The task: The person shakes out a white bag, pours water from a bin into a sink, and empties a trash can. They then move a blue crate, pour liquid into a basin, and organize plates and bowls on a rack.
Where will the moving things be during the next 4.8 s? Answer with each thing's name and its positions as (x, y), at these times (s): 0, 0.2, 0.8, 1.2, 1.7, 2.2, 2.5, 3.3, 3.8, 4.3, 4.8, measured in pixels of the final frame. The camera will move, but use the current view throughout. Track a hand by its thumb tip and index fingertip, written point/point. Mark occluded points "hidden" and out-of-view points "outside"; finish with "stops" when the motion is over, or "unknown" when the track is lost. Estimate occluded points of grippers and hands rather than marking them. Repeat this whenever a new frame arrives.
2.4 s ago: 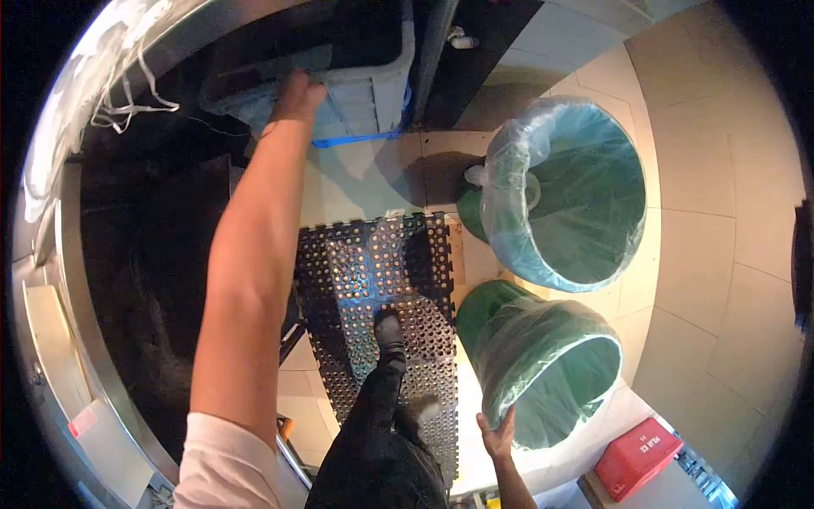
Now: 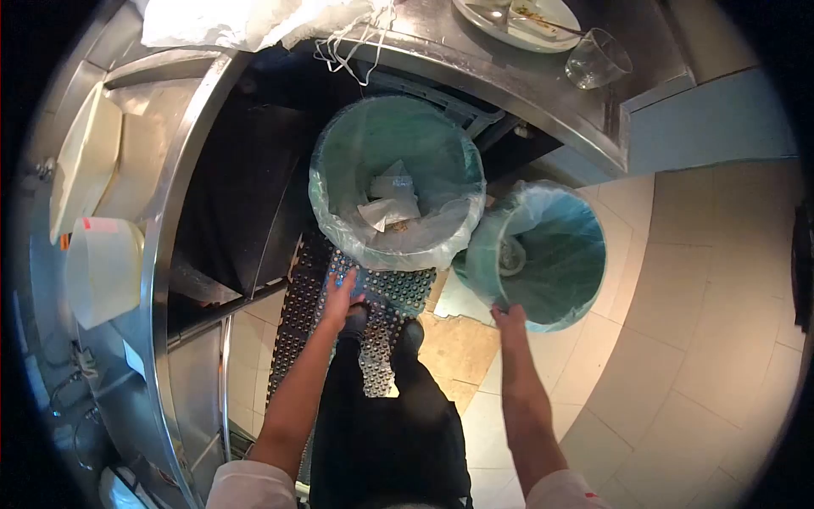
green trash bin with liner: (534, 257) (526, 252) (515, 251) stops
left hand: (351, 272)/(342, 275) (342, 333)/(344, 333) (339, 461)/(337, 453) outside outside outside outside outside outside outside outside
right hand: (489, 305)/(502, 299) (480, 308)/(500, 297) (405, 431)/(403, 428) (363, 494)/(365, 489) outside outside outside outside outside outside outside

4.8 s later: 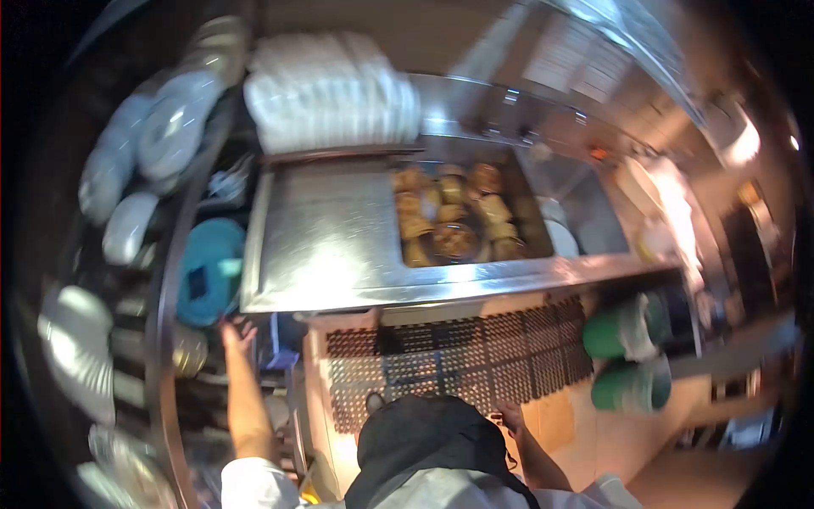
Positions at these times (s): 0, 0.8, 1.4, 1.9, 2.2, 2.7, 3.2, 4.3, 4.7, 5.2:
round turquoise basin: (210, 271) (196, 262) (243, 294) (498, 227) (570, 200) (612, 196) (621, 202) (627, 206) (628, 205) (624, 198)
dark green scouring pad: (197, 282) (176, 272) (222, 295) (469, 214) (557, 183) (606, 184) (614, 189) (625, 192) (624, 192) (623, 185)
translucent white plastic container: (655, 238) (655, 238) (655, 238) (655, 238) (655, 238) (655, 238) (667, 230) (657, 225) (669, 227) (665, 239)
worn gray sponge: hidden hidden hidden hidden (660, 237) (660, 237) (674, 228) (626, 202) (625, 201) (625, 193)
left hand: (220, 312)/(234, 315) (195, 293)/(208, 291) (247, 356)/(250, 351) (483, 298)/(475, 295) (562, 238)/(557, 234) (610, 212)/(605, 210) (623, 218)/(619, 218) (630, 214)/(628, 220) (633, 219)/(629, 220) (630, 207)/(627, 208)
right hand: (499, 404)/(495, 406) (490, 424)/(489, 424) (506, 408)/(505, 409) (606, 361)/(601, 361) (653, 305)/(651, 303) (666, 251)/(671, 242) (684, 238)/(684, 235) (659, 196)/(660, 199) (681, 200)/(681, 205) (675, 229)/(676, 228)

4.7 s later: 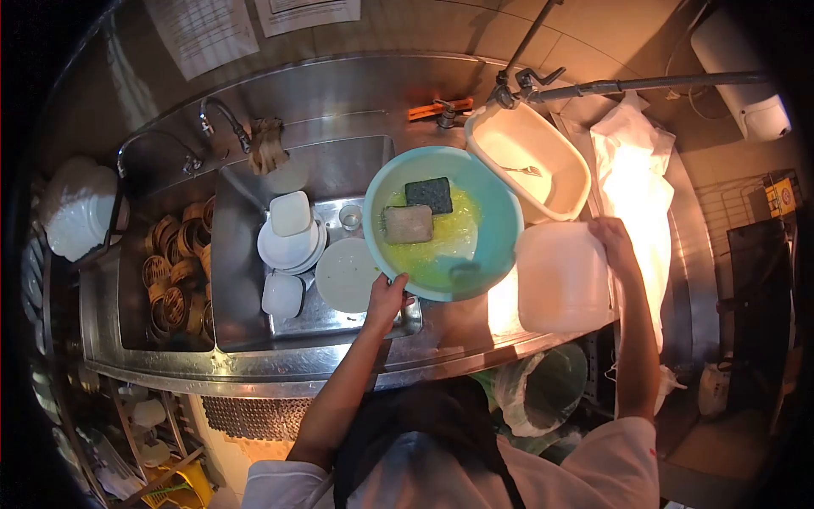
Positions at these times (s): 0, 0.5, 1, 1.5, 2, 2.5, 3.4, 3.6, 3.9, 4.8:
round turquoise basin: (443, 223) (447, 204) (460, 184) (454, 146) (454, 146) (454, 146) (454, 146) hidden hidden hidden
dark green scouring pad: (429, 195) (442, 176) (461, 159) (448, 140) (448, 140) (448, 140) hidden hidden hidden hidden
worn gray sponge: (408, 224) (422, 200) (448, 179) (435, 163) (435, 163) (435, 163) hidden hidden hidden hidden
cream rectangular plastic tub: (529, 159) (529, 159) (568, 165) (572, 161) (551, 192) (551, 192) hidden hidden hidden hidden
left hand: (405, 275)/(406, 272) (409, 242)/(412, 239) (437, 222)/(435, 221) (426, 220)/(422, 219) (328, 446)/(331, 445) outside (217, 486)/(222, 484) (198, 477)/(204, 475) (107, 469)/(108, 473) unknown
right hand: (589, 222)/(587, 237) (579, 281)/(587, 276) (571, 220)/(581, 212) (575, 217)/(578, 201) (388, 436)/(386, 428) (237, 483)/(232, 475) (118, 419)/(119, 414) (112, 419)/(113, 415) (104, 422)/(104, 419) (70, 436)/(69, 433)

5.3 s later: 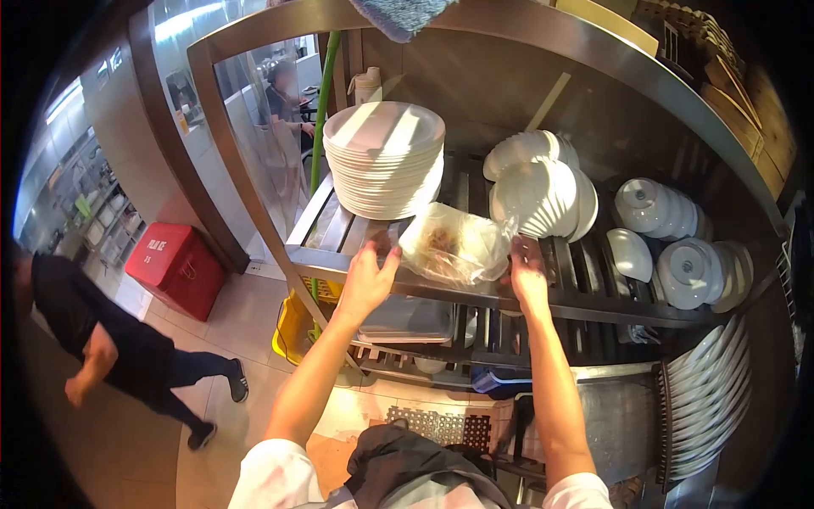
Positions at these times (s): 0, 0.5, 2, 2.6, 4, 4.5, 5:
food tray in clear plastic bag: (454, 246) (450, 247) (469, 250) (451, 247) (694, 279) (693, 38) (596, 17)
left hand: (397, 250)/(386, 236) (404, 229)/(404, 234) (449, 241)/(443, 235) (477, 314)/(476, 295) (673, 344)/(670, 262) (700, 56)/outside (579, 26)/outside
right hand: (513, 241)/(515, 239) (472, 279)/(476, 282) (477, 290)/(481, 292) (501, 295)/(513, 281) (770, 296)/(757, 267) unknown

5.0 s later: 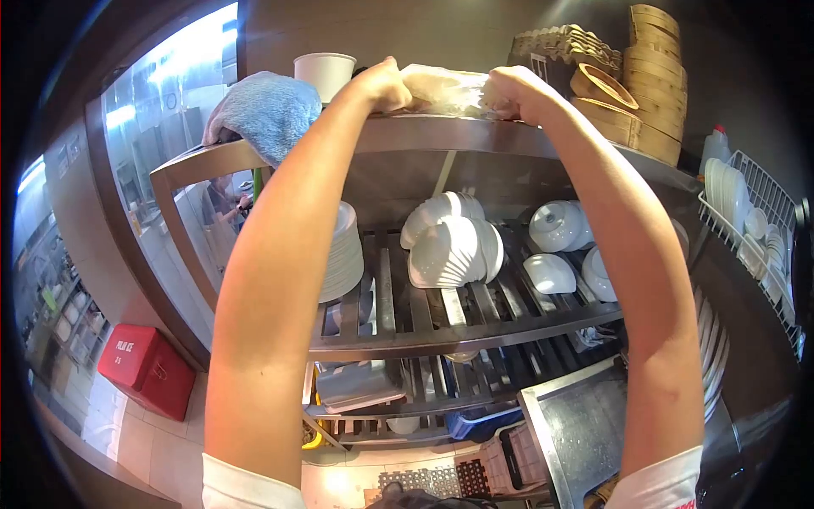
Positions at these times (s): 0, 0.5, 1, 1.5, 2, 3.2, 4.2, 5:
left hand: (427, 110)/(387, 70) (414, 81)/(383, 33) (427, 437)/(425, 431) (473, 481)/(476, 473) outside unknown
right hand: (488, 78)/(485, 86) (497, 44)/(524, 69) (569, 430)/(562, 430) outside/(546, 506) outside unknown

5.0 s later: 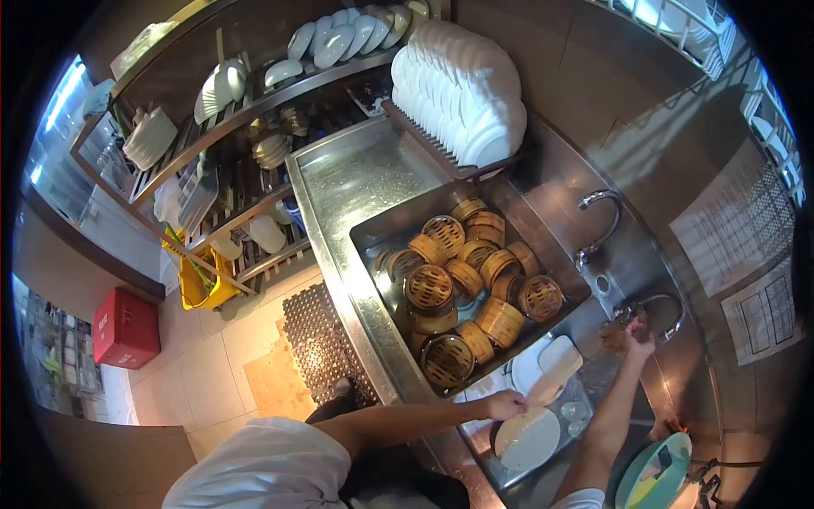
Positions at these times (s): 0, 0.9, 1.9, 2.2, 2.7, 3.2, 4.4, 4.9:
left hand: (528, 407)/(525, 408) (438, 400)/(424, 411) (269, 318)/(273, 316) (270, 322)/(273, 322) (267, 331)/(267, 331) (262, 337)/(264, 320) (177, 197)/(162, 185) (212, 110)/(195, 90)
right hand: (649, 324)/(640, 315) (532, 430)/(550, 431) (455, 439)/(481, 444) (445, 442)/(470, 450) (447, 429)/(447, 434) (408, 406)/(430, 393) (185, 171)/(199, 134) (211, 104)/(212, 72)

